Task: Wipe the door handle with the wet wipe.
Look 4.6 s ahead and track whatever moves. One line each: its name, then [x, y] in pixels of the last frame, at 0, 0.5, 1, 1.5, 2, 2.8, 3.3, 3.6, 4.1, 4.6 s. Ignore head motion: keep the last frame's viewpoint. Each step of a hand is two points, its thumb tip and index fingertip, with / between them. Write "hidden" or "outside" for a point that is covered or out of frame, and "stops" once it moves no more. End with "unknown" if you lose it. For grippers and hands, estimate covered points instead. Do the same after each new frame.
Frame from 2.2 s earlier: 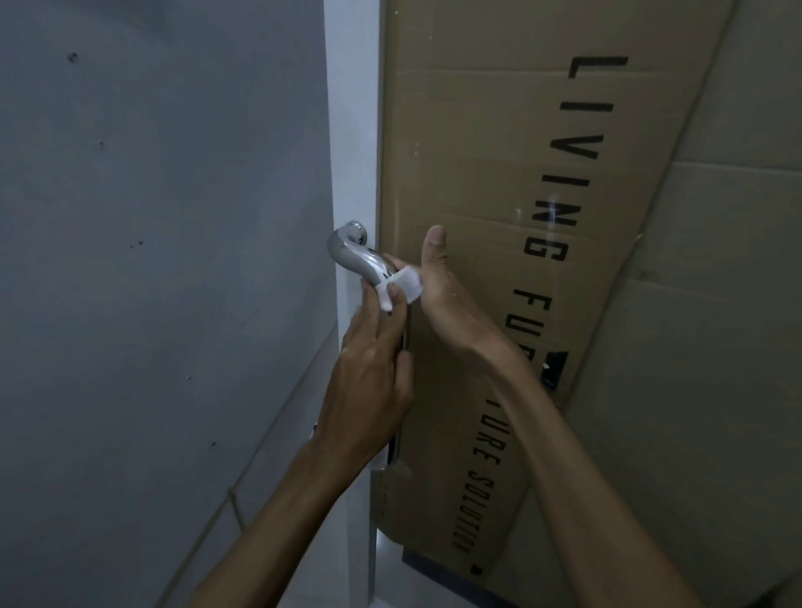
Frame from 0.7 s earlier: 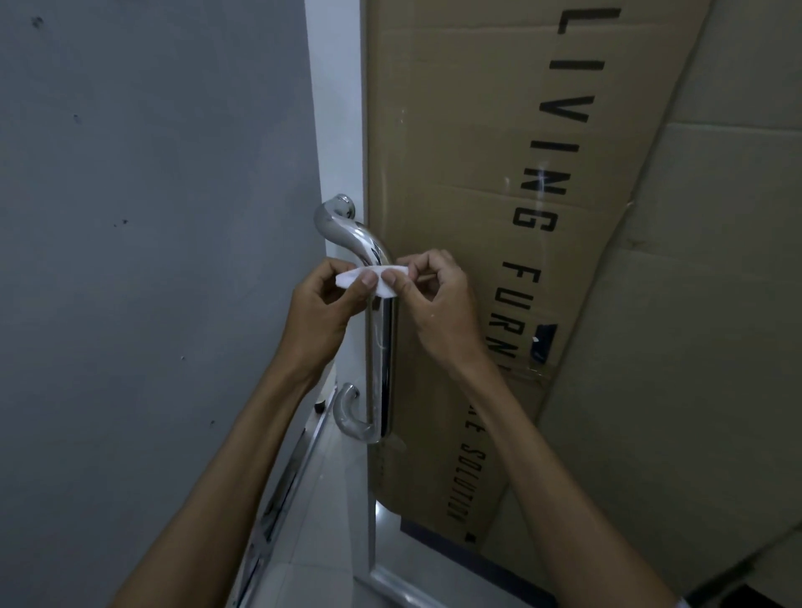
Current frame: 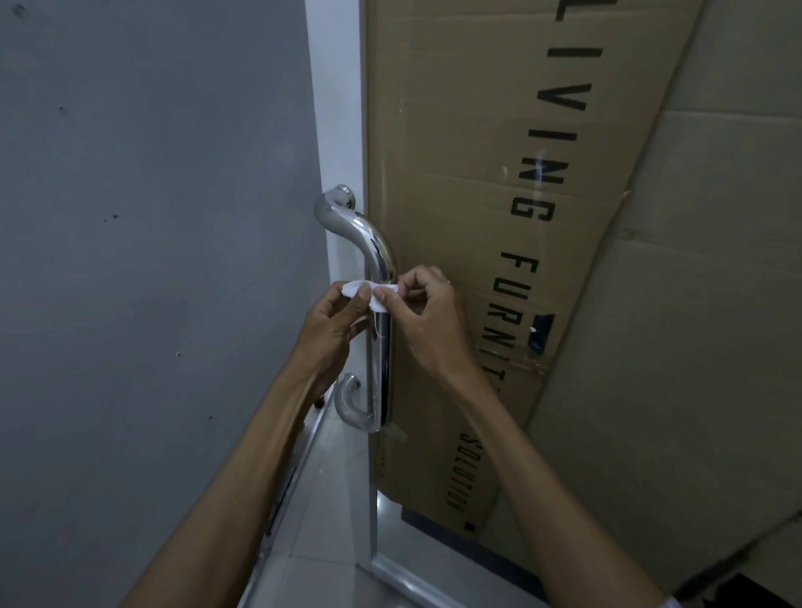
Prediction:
white wet wipe: [371, 295] [382, 295] [392, 288] [388, 312] [384, 311] [385, 332] [371, 252] [344, 217] [365, 222] [382, 316]
left hand: [368, 287]/[377, 290] [368, 294]/[370, 296] [384, 279]/[379, 258] [387, 315]/[368, 293] [391, 319]/[363, 298] [390, 334]/[368, 314] [379, 243]/[395, 283] [338, 207]/[365, 213] [359, 222]/[382, 226] [388, 318]/[393, 314]
right hand: [382, 286]/[399, 301] [380, 293]/[400, 309] [390, 237]/[385, 251] [377, 233]/[375, 259] [375, 235]/[376, 264] [372, 237]/[365, 251] [378, 233]/[367, 247] [402, 225]/[411, 204] [428, 213]/[430, 195] [431, 288]/[446, 265]

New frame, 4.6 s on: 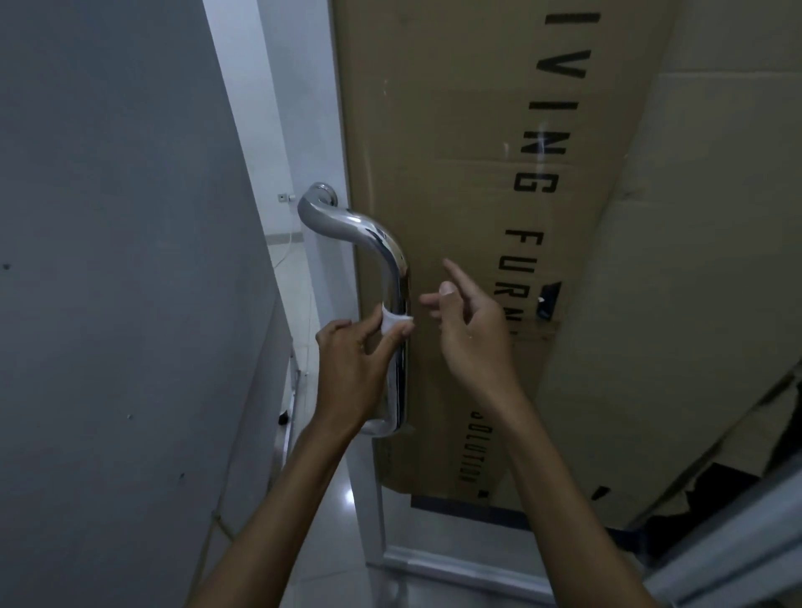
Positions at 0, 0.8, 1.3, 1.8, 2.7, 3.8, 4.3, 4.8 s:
white wet wipe: [395, 321] [393, 376] [405, 362] [394, 313] [397, 363] [395, 349] [398, 414] [397, 290]
left hand: [405, 322]/[403, 317] [381, 371]/[394, 368] [370, 348]/[382, 344] [358, 305]/[378, 298] [358, 251]/[369, 217] [355, 261]/[368, 216] [346, 273]/[366, 219] [337, 284]/[364, 220]
right hand: [448, 282]/[451, 255] [401, 379]/[397, 365] [401, 385]/[385, 327] [429, 337]/[411, 310] [427, 375]/[391, 365] [421, 352]/[388, 350] [427, 429]/[400, 420] [412, 302]/[382, 298]

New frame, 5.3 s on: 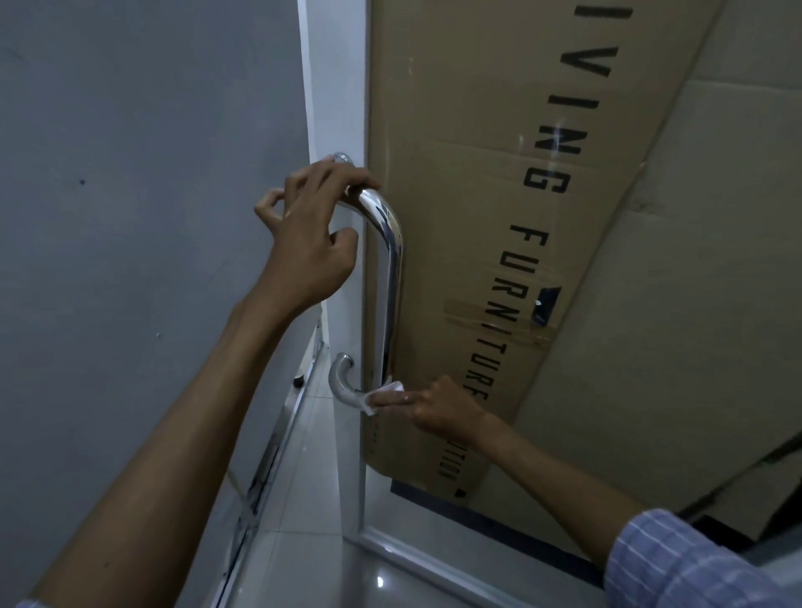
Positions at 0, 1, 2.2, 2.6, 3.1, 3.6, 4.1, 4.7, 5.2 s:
white wet wipe: [382, 396] [394, 231] [391, 399] [379, 418] [367, 426] [364, 426] [349, 427] [363, 419] [356, 412]
left hand: [338, 243]/[374, 187] [339, 242]/[375, 187] [334, 250]/[370, 188] [335, 250]/[369, 188] [335, 251]/[370, 187] [340, 255]/[369, 190] [320, 400]/[324, 403] [368, 419]/[374, 414] [355, 422]/[362, 404]
right hand: [413, 406]/[378, 402] [416, 250]/[385, 228] [384, 413]/[398, 381] [387, 422]/[394, 397] [366, 431]/[375, 413] [359, 426]/[369, 413] [352, 428]/[353, 424] [393, 394]/[389, 382] [409, 354]/[399, 332]

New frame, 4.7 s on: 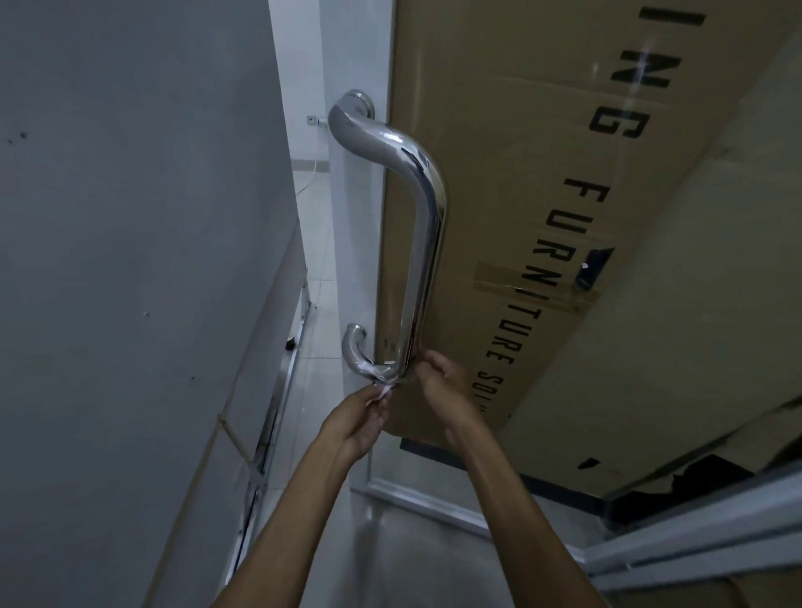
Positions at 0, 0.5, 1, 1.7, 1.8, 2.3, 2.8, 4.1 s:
white wet wipe: [385, 390] [376, 383] [347, 365] [344, 338] [350, 334] stops
left hand: [389, 389]/[395, 384] [376, 393]/[381, 374] [350, 369]/[349, 365] [346, 339]/[351, 333] [345, 335]/[348, 329] [359, 332]/[351, 337] [362, 335]/[350, 338] [365, 337]/[349, 342]
right hand: [417, 364]/[410, 351] [439, 323]/[425, 300] [452, 309]/[434, 289] [436, 295]/[419, 280] [435, 291]/[418, 276] [437, 287]/[417, 272] [436, 290]/[409, 276] [430, 297]/[405, 281]

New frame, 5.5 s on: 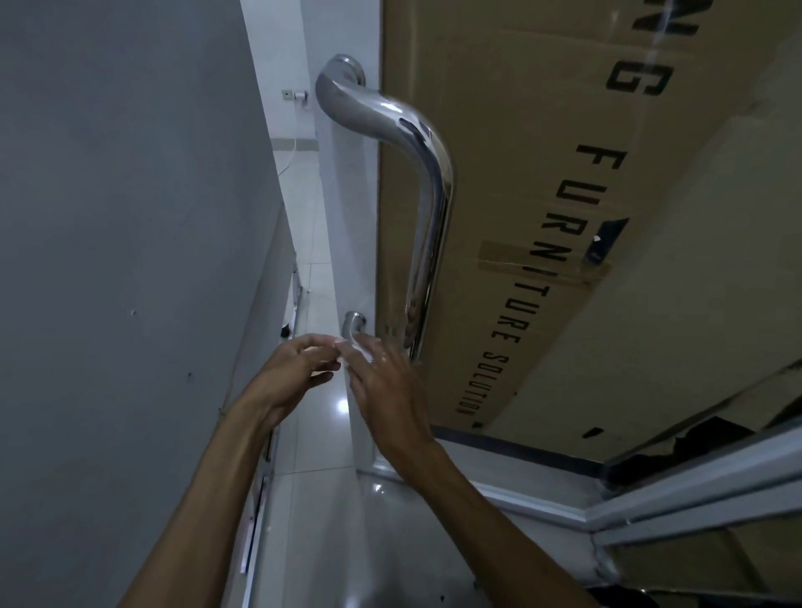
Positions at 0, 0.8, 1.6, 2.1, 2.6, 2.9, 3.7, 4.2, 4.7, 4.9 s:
white wet wipe: [341, 346] [353, 325] [370, 349] [361, 359] [371, 354] [381, 339] [383, 332] [403, 325] [406, 307] [405, 308]
left hand: [341, 348]/[343, 347] [354, 280]/[344, 256] [352, 276]/[343, 260] [352, 278]/[343, 262] [350, 281]/[340, 266] [346, 326]/[353, 341] [376, 340]/[384, 343] [397, 343]/[397, 325] [403, 322]/[400, 297] [400, 322]/[396, 299]
right hand: [351, 375]/[344, 339] [355, 375]/[357, 316] [387, 402]/[376, 339] [384, 419]/[369, 353] [395, 411]/[377, 347] [393, 370]/[390, 330] [478, 323]/[464, 313] [500, 290]/[483, 281] [470, 237]/[471, 221] [460, 217]/[453, 201]

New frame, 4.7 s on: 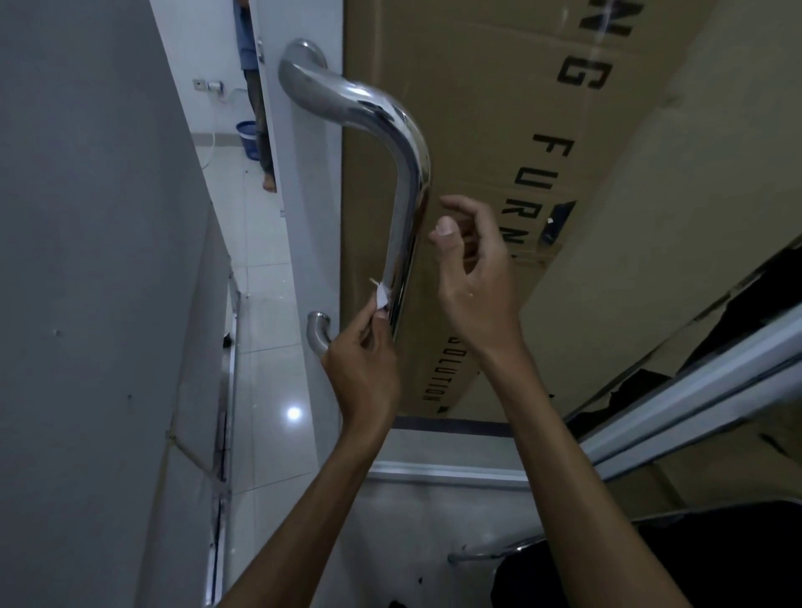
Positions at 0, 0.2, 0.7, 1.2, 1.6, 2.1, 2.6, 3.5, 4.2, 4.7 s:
white wet wipe: [382, 295] [381, 296] [390, 227] [393, 160] [354, 134] [360, 143] [376, 276] [362, 348] hidden hidden
cardboard-covered door with chrome handle: [571, 168] [571, 168] [576, 160] [578, 159] [580, 157] [578, 160] [577, 163] [578, 165] [559, 177] [545, 185]
left hand: [381, 310]/[375, 285] [378, 310]/[371, 287] [385, 248]/[384, 219] [395, 187]/[401, 163] [359, 149]/[368, 131] [347, 142]/[365, 128] [377, 290]/[389, 297] [347, 363]/[342, 369] [382, 379]/[365, 354] [392, 341]/[400, 336]
right hand: [447, 219]/[443, 205] [437, 200]/[426, 186] [431, 178]/[415, 175] [426, 174]/[417, 158] [427, 170]/[423, 145] [426, 174]/[420, 154] [427, 171]/[418, 160] [427, 173]/[404, 177] [402, 328]/[369, 357] [379, 342]/[345, 356]

